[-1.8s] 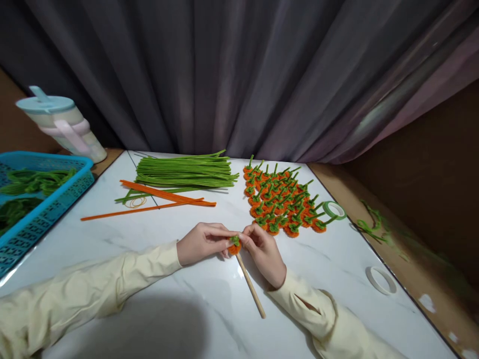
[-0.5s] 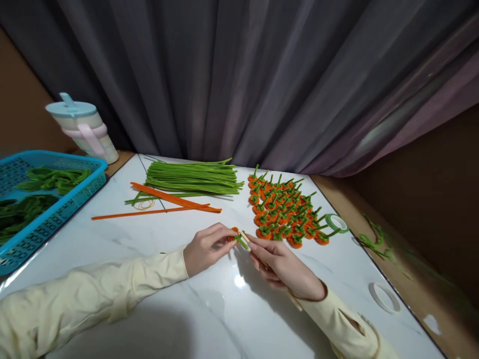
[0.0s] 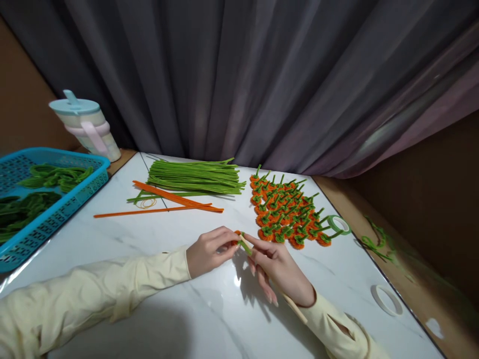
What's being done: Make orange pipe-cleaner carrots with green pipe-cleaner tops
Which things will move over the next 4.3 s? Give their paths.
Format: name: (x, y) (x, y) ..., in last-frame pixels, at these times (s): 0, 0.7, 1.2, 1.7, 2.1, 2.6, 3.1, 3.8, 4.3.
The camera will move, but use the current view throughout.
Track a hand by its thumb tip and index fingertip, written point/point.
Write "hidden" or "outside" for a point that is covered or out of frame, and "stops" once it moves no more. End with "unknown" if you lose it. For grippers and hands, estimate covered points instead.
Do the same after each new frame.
orange pipe-cleaner carrot with green top: (239, 239) (240, 243) (239, 244) (238, 245) (237, 244) (234, 239) (237, 245) (242, 261) (242, 268)
thin wooden stick: (269, 273) (266, 273) (267, 273) (267, 275) (266, 275) (264, 275) (266, 268) (262, 284) (262, 284)
left hand: (236, 246)/(244, 242) (236, 247)/(242, 243) (238, 247)/(242, 242) (238, 247)/(238, 241) (238, 247)/(239, 239) (238, 241)/(240, 229) (241, 243)/(240, 236) (245, 256)/(243, 251) (245, 264)/(242, 257)
right hand: (248, 249)/(236, 238) (250, 255)/(236, 238) (252, 257)/(237, 236) (255, 259)/(236, 239) (254, 259)/(236, 238) (247, 251)/(243, 234) (249, 247)/(248, 237) (248, 257)/(248, 259) (254, 264)/(248, 271)

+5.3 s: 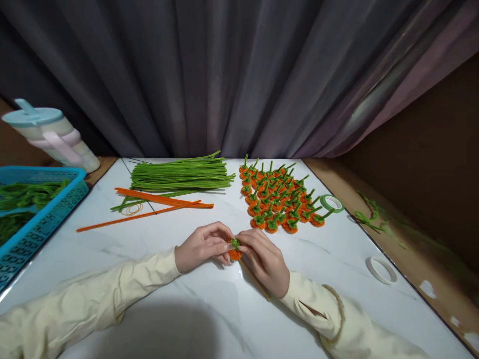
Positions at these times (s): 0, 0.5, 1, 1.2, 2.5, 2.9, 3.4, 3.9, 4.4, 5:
left hand: (234, 247)/(232, 241) (234, 245)/(231, 240) (234, 249)/(234, 245) (234, 247)/(234, 241) (232, 241)/(230, 239) (235, 242)/(233, 248) (231, 259)/(233, 262) (228, 255)/(234, 256) (238, 253)/(238, 239) (233, 257)/(239, 239)
right hand: (244, 248)/(234, 243) (242, 248)/(233, 234) (244, 252)/(232, 244) (242, 249)/(232, 239) (247, 245)/(237, 241) (247, 250)/(236, 245) (245, 249)/(237, 254) (245, 247)/(238, 253) (249, 262)/(241, 262) (242, 251)/(244, 249)

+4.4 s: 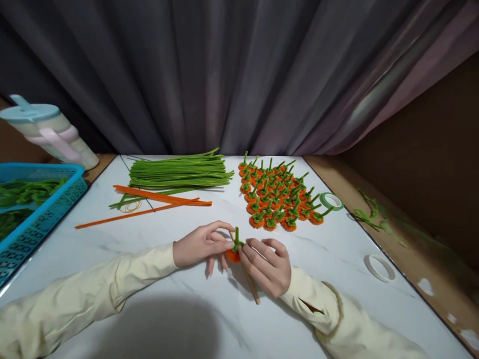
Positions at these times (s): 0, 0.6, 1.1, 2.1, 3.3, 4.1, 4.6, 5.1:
orange pipe-cleaner carrot with green top: (234, 251) (231, 242) (230, 253) (233, 238) (234, 231) stops
left hand: (235, 250)/(236, 236) (231, 254)/(237, 236) (226, 253)/(237, 246) (227, 240)/(235, 232) (226, 230)/(229, 232) (227, 225)/(225, 235) (229, 230)/(228, 239) (229, 230)/(228, 239)
right hand: (246, 259)/(238, 259) (239, 248)/(242, 246) (240, 251)/(235, 255) (238, 239)/(232, 241) (237, 231)/(236, 229) (235, 230)/(236, 228) (230, 241)/(237, 230) (234, 239)/(236, 229)

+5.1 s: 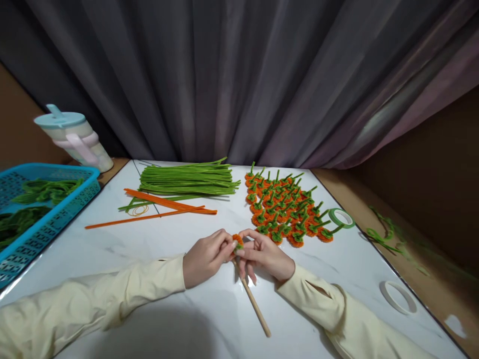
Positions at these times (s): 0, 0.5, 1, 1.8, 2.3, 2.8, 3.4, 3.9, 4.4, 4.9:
orange pipe-cleaner carrot with green top: (237, 244) (236, 245) (238, 242) (237, 241) (238, 256) (237, 253) (235, 255) (234, 264) (232, 278) (236, 267)
left hand: (233, 241)/(231, 251) (233, 241)/(228, 254) (234, 248)/(232, 253) (232, 250)/(236, 252) (233, 256)/(231, 265) (242, 261)/(230, 262) (231, 268)/(226, 270) (233, 260)/(225, 275) (231, 282)/(211, 293) (237, 260)/(244, 254)
right hand: (238, 251)/(240, 241) (237, 251)/(239, 242) (238, 249)/(240, 242) (232, 251)/(233, 248) (234, 264)/(235, 258) (237, 263)/(236, 256) (237, 264)/(237, 259) (237, 273)/(233, 258) (242, 273)/(228, 269) (248, 265)/(238, 257)

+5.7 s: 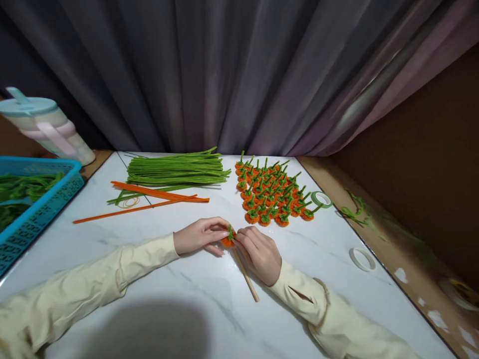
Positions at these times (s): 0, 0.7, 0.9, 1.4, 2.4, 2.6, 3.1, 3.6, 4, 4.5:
orange pipe-cleaner carrot with green top: (228, 239) (229, 243) (229, 245) (225, 236) (226, 257) (226, 257) (226, 259) (226, 254) (226, 248) (226, 245)
thin wooden stick: (241, 264) (241, 264) (241, 264) (241, 264) (269, 256) (268, 256) (263, 253) (264, 264) hidden hidden
left hand: (230, 234)/(231, 232) (231, 238)/(231, 235) (231, 240)/(230, 237) (228, 243)/(224, 231) (227, 260)/(230, 251) (229, 261)/(229, 252) (228, 264)/(227, 256) (224, 258)/(228, 255) (224, 251)/(231, 249) (224, 246)/(231, 243)
right hand: (238, 241)/(232, 240) (239, 243)/(233, 243) (240, 243)/(233, 245) (236, 247)/(241, 242) (251, 263)/(239, 254) (248, 263)/(240, 259) (239, 265)/(234, 265) (250, 263)/(237, 262) (250, 260)/(233, 251) (246, 256)/(233, 240)

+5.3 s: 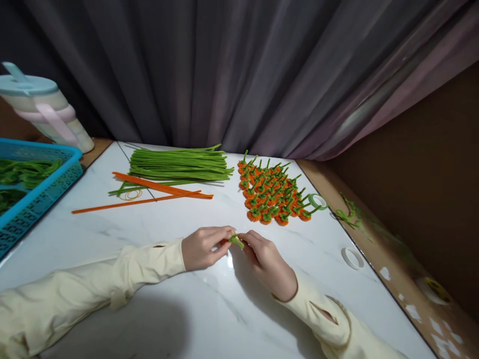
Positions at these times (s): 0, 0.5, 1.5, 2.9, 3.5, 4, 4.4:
thin wooden stick: hidden (259, 260) (266, 251) (263, 245) (259, 232) stops
right hand: (245, 242)/(234, 243) (237, 238)/(234, 247) (245, 252)/(239, 246) (244, 236)/(241, 235) (251, 243)/(242, 240) (246, 239)/(245, 244) (245, 240)/(241, 242)

